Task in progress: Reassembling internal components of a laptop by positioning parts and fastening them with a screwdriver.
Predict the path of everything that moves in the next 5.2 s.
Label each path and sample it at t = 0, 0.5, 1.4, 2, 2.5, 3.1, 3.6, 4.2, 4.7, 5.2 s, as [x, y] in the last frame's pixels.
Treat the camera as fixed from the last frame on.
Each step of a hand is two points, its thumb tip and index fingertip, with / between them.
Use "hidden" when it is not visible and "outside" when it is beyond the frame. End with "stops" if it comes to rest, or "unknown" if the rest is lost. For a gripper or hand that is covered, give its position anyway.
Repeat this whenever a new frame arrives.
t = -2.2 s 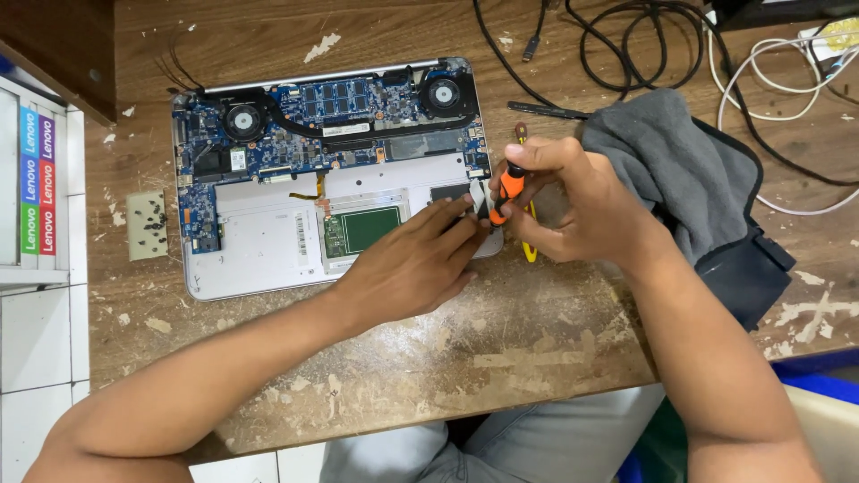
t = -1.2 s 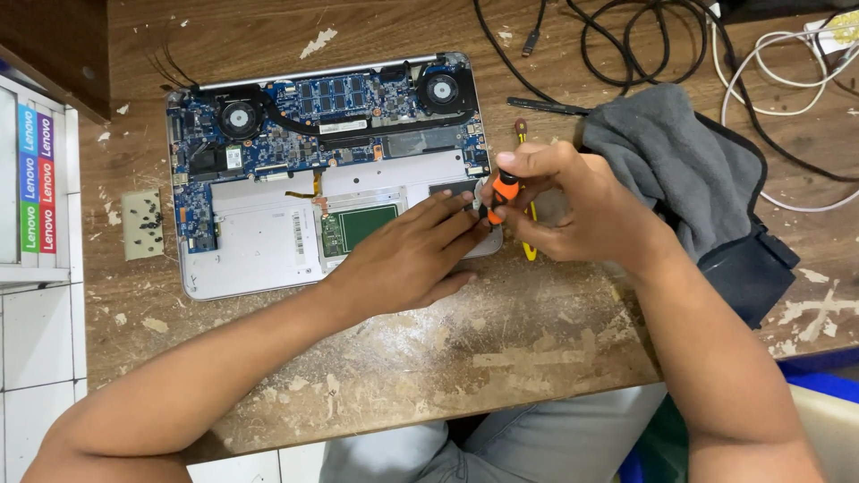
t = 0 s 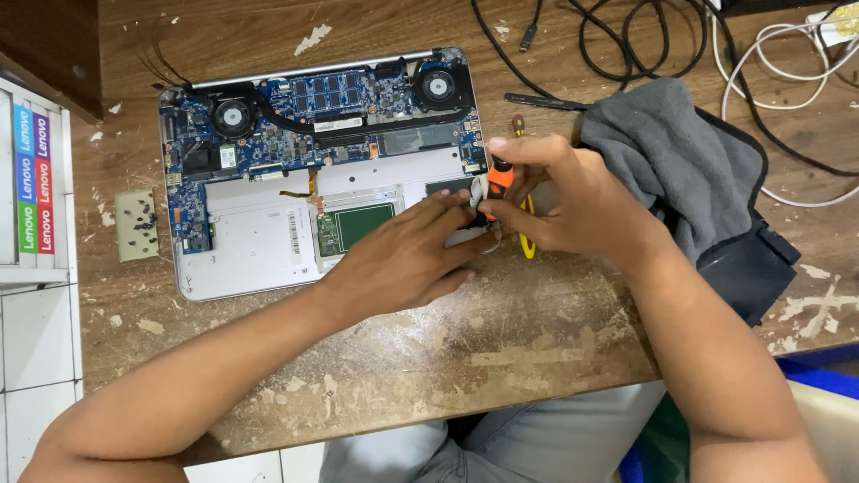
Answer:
orange and black screwdriver: [498, 184] [498, 185] [500, 176] [498, 177] [503, 177] [504, 174] [502, 178] [504, 194] [521, 178] [509, 169]
left hand: [473, 274]/[480, 248] [473, 275]/[479, 245] [472, 269]/[471, 230] [472, 270]/[471, 235] [468, 267]/[477, 241] [469, 270]/[485, 243] [468, 269]/[484, 243] [481, 301]/[498, 263] [481, 308]/[502, 265] [479, 309]/[500, 264]
right hand: [492, 203]/[498, 142] [492, 205]/[495, 149] [488, 191]/[499, 129] [487, 196]/[500, 129] [487, 205]/[508, 133] [493, 205]/[505, 128] [493, 207]/[498, 133] [489, 211]/[500, 148] [497, 188]/[528, 118] [501, 186]/[539, 115]

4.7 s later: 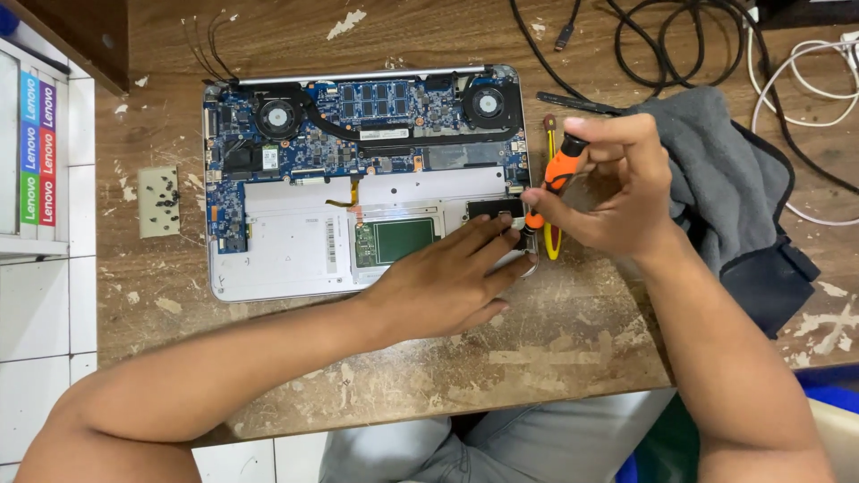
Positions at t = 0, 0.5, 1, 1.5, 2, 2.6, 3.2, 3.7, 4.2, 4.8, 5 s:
orange and black screwdriver: [554, 178] [541, 168] [513, 176] [503, 184] [483, 197] [487, 183] [459, 168] [464, 176] [474, 181] [478, 180] [483, 183]
left hand: [502, 307]/[525, 265] [500, 308]/[524, 264] [509, 314]/[527, 257] [509, 313]/[529, 256] [505, 313]/[529, 258] [503, 317]/[530, 262] [496, 307]/[525, 264] [477, 252]/[452, 263] [472, 224]/[453, 218] [471, 219]/[455, 211] [471, 212]/[453, 207]
right hand: [528, 187]/[568, 118] [531, 185]/[578, 115] [506, 196]/[546, 125] [501, 205]/[532, 142] [490, 208]/[496, 166] [480, 208]/[507, 134] [460, 187]/[452, 116] [474, 200]/[467, 128] [465, 197]/[465, 133] [478, 200]/[489, 138] [488, 201]/[505, 150]

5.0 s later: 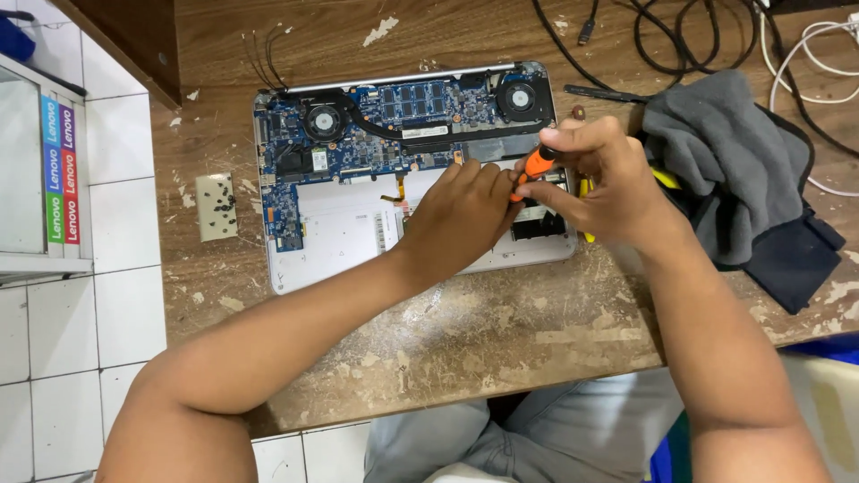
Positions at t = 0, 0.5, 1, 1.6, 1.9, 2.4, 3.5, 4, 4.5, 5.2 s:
right hand: [537, 187]/[556, 137] [525, 189]/[541, 129] [519, 186]/[535, 133] [531, 179]/[558, 133] [520, 189]/[537, 139] [530, 185]/[540, 135] [534, 194]/[543, 140] [531, 190]/[543, 135] [531, 189]/[538, 136] [532, 190]/[536, 139]

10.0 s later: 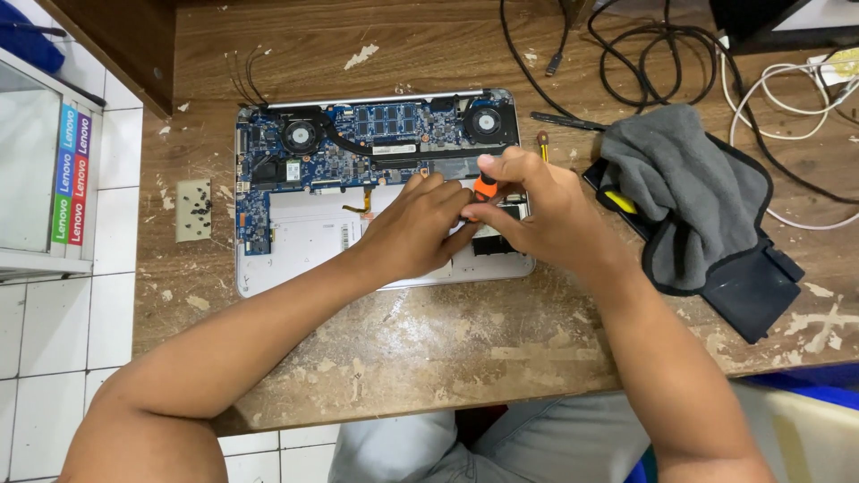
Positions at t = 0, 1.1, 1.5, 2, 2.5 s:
orange and black screwdriver: [483, 189] [478, 191] [481, 192] [570, 148] [561, 174]
right hand: [472, 208]/[483, 162] [470, 212]/[477, 160] [464, 207]/[476, 164] [570, 171]/[567, 134] [563, 172]/[557, 141]

